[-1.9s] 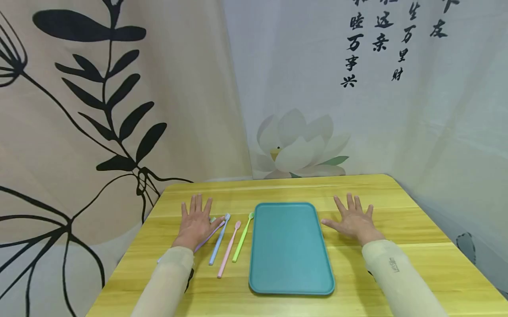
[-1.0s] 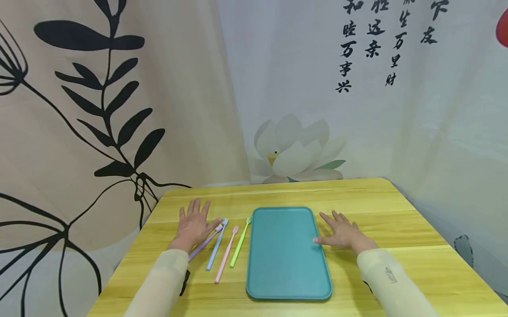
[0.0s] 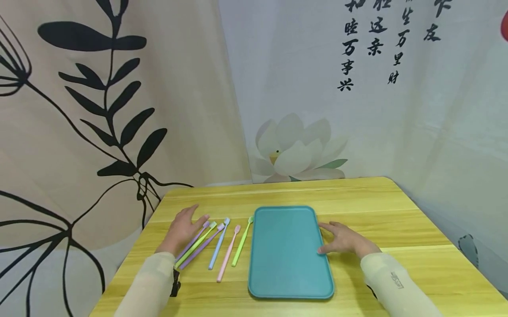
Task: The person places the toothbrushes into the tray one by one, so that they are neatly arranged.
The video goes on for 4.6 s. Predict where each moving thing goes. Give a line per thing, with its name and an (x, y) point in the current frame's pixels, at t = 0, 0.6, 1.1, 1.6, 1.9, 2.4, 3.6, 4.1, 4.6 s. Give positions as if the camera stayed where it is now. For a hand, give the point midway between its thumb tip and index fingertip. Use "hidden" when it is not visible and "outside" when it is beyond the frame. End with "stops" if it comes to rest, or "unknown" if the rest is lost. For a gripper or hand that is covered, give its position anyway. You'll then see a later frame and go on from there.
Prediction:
light blue toothbrush: hidden (180, 245) (180, 245) (180, 245) (180, 246) (180, 245) (179, 242) (183, 231) (202, 216)
left hand: (198, 210) (183, 213) (177, 229) (177, 238) (178, 241) (178, 244) (176, 242) (180, 232) (198, 218)

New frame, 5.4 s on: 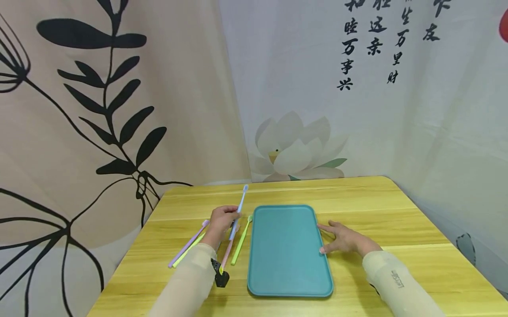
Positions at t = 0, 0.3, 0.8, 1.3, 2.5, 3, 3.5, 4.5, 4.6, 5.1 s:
light blue toothbrush: (239, 211) (252, 213) (271, 217) (287, 226) (306, 236) (306, 238) (308, 238) stops
left hand: (236, 211) (249, 212) (268, 216) (284, 224) (303, 236) (302, 239) (303, 239) (305, 233) (304, 230) (289, 218)

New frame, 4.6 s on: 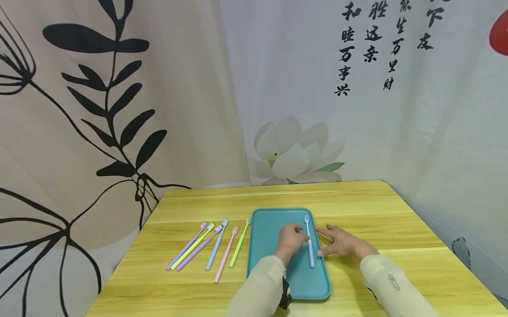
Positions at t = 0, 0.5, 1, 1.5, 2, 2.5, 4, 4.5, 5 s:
left hand: (302, 233) (288, 221) (270, 211) (243, 209) (213, 210) (195, 216) (185, 239) stops

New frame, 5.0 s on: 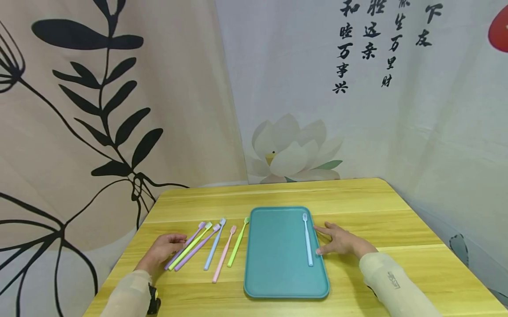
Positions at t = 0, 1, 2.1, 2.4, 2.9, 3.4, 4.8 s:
purple toothbrush: (185, 246) (186, 244) (182, 235) (186, 230) (198, 217) (216, 211) (264, 221)
left hand: (181, 241) (183, 242) (179, 234) (183, 228) (195, 215) (214, 210) (262, 220)

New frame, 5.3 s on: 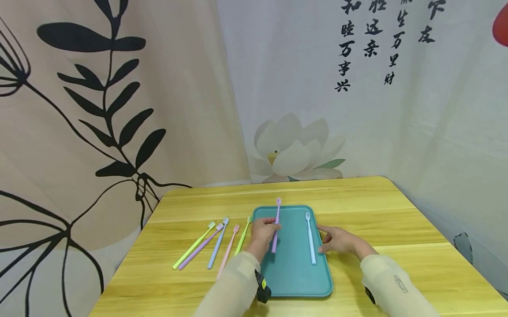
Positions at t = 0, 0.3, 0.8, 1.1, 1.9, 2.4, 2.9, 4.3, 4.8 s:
purple toothbrush: (276, 225) (282, 228) (290, 233) (295, 233) (299, 237) stops
left hand: (275, 223) (280, 226) (287, 230) (292, 232) (296, 235) (295, 237) (297, 237) (290, 220) (274, 216)

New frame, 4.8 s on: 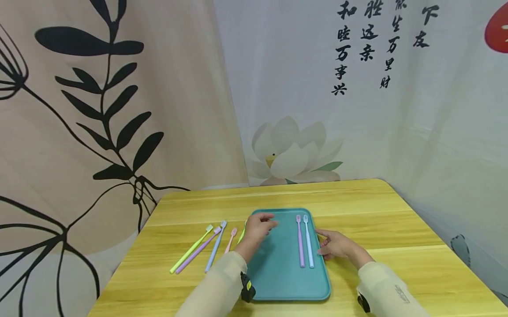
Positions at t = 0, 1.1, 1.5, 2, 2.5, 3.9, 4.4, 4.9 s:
left hand: (271, 219) (222, 219) (203, 221) (189, 224) (186, 233) (189, 243) stops

